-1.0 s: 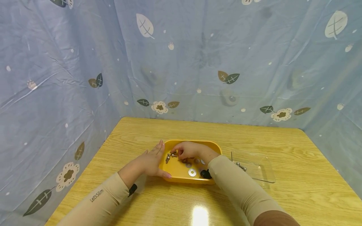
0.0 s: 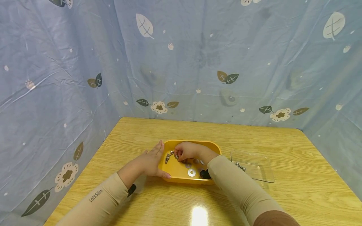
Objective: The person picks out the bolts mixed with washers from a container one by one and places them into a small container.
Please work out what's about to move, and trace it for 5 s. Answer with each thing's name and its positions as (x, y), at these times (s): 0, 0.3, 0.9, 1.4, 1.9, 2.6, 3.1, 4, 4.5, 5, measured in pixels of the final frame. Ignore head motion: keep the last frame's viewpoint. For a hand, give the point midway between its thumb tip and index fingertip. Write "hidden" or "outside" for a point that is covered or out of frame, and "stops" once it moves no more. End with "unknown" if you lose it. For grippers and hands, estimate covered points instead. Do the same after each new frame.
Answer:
small silver bolt: (176, 156) (177, 156) (176, 154) (180, 150) (187, 146) (206, 138) (218, 137) (237, 137) (245, 141) (250, 147)
right hand: (178, 160) (179, 160) (178, 157) (181, 153) (189, 148) (208, 141) (219, 139) (239, 139) (247, 143) (252, 149)

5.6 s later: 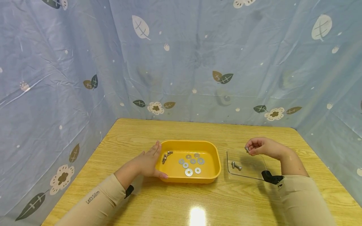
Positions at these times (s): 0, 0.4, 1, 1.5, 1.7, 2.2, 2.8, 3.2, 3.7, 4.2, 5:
small silver bolt: (247, 150) (248, 150) (247, 150) (246, 152) (246, 153) (237, 163) stops
right hand: (250, 152) (250, 152) (250, 152) (249, 155) (249, 155) (248, 155) (248, 155) (249, 150) (243, 142) (224, 135) (193, 137)

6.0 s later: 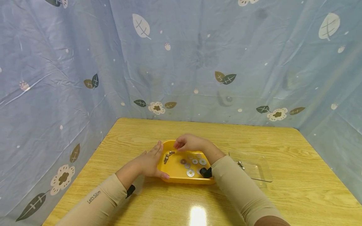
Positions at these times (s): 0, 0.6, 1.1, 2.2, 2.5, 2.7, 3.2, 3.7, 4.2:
small silver bolt: (171, 152) (171, 152) (172, 153) (173, 154) (173, 154) (173, 154) (172, 151) (174, 146) (183, 142)
right hand: (177, 150) (176, 155) (176, 157) (173, 158) (174, 158) (175, 159) (173, 155) (174, 149) (184, 145)

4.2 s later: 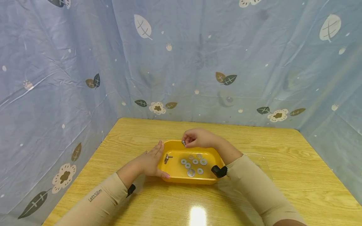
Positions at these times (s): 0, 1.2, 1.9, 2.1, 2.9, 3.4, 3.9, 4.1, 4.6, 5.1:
small silver bolt: (184, 143) (226, 138) (242, 144) (245, 146) (247, 152) (248, 155) (254, 174) stops
right hand: (185, 146) (227, 139) (243, 144) (245, 147) (248, 153) (249, 155) (249, 155) (249, 155) (241, 147) (220, 138)

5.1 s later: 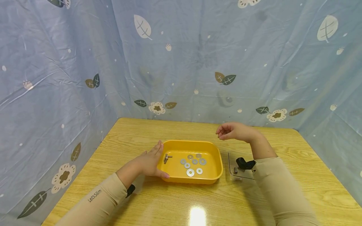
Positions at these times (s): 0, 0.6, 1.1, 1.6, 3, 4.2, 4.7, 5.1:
right hand: (219, 137) (192, 140) (178, 147) (174, 155) (174, 159) (169, 158) stops

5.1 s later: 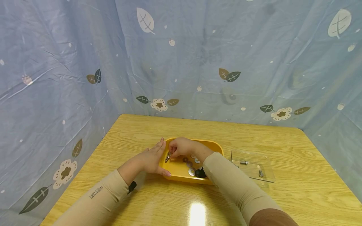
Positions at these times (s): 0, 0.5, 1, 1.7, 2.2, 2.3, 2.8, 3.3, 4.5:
small silver bolt: (170, 153) (172, 149) (184, 142) (221, 132) (241, 135) (243, 136) (249, 146) (250, 152) (242, 168)
right hand: (172, 157) (173, 151) (185, 144) (223, 134) (243, 137) (246, 139) (252, 148) (253, 154) (253, 155)

